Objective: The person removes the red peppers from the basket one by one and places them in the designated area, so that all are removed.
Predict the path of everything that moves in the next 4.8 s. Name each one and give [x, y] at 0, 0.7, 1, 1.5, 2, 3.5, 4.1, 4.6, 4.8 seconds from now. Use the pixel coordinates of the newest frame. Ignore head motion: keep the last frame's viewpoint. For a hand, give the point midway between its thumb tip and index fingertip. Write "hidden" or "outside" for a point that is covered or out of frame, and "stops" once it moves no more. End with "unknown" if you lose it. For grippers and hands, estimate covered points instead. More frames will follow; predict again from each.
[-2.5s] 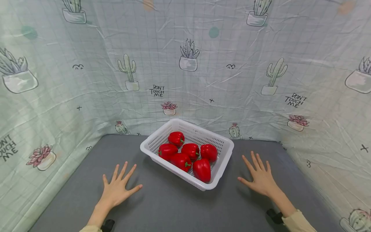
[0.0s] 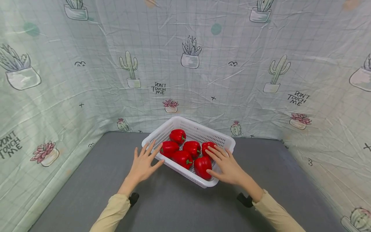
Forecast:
red bell pepper: [203, 168] [203, 168] [203, 168] [203, 168] [203, 168] [201, 165] [203, 162] [206, 159] [208, 157]
left hand: [161, 153] [158, 147] [156, 145] stops
right hand: [205, 162] [198, 162] [197, 162] [196, 163] [196, 164] [196, 166] [199, 163] [202, 162] [204, 160]

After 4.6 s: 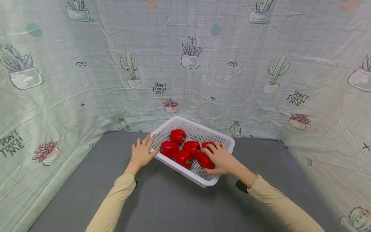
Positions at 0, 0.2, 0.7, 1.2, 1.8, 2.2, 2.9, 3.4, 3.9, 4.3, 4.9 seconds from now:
red bell pepper: [206, 159] [208, 157] [212, 153] [225, 149] [239, 146] [245, 144] [247, 141] [246, 140] [244, 142] [243, 143] [242, 144]
right hand: [202, 162] [204, 159] [210, 155] [221, 151] [236, 147] [242, 145] [243, 140] [242, 139] [240, 140] [239, 142] [238, 143]

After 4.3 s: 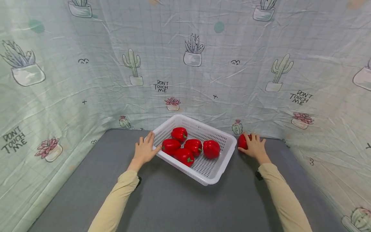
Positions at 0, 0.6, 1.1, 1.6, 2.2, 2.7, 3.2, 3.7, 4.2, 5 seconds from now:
right hand: [241, 141] [240, 142] [240, 142] [240, 140] [235, 139] [224, 140] [214, 143] [208, 145] [209, 146] [209, 148]

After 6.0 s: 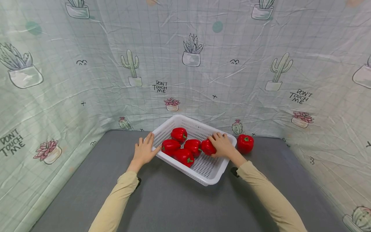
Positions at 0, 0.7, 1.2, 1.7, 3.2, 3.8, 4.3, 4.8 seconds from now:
red bell pepper: [209, 147] [212, 143] [217, 143] [222, 144] [245, 144] [253, 143] [259, 140] [262, 139]
right hand: [209, 147] [210, 145] [215, 143] [220, 143] [243, 143] [250, 142] [256, 138] [261, 136]

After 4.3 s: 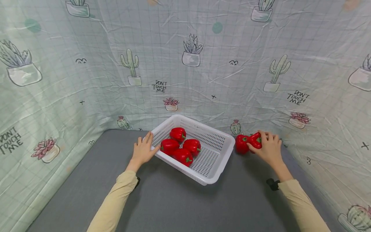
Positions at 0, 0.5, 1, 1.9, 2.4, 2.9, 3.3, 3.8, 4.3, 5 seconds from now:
right hand: [254, 138] [259, 136] [262, 135] [261, 137] [260, 139] [259, 140] [259, 139] [259, 139] [260, 139] [254, 137]

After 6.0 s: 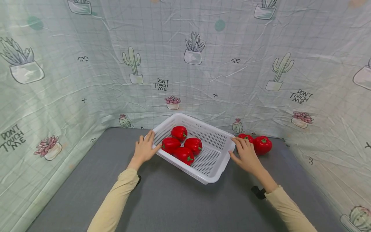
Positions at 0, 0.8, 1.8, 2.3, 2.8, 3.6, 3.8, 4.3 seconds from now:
red bell pepper: [184, 155] [184, 155] [184, 155] [184, 155] [185, 156] [194, 160] stops
right hand: [230, 147] [202, 153] [188, 161] [186, 161] [186, 162] [192, 163] stops

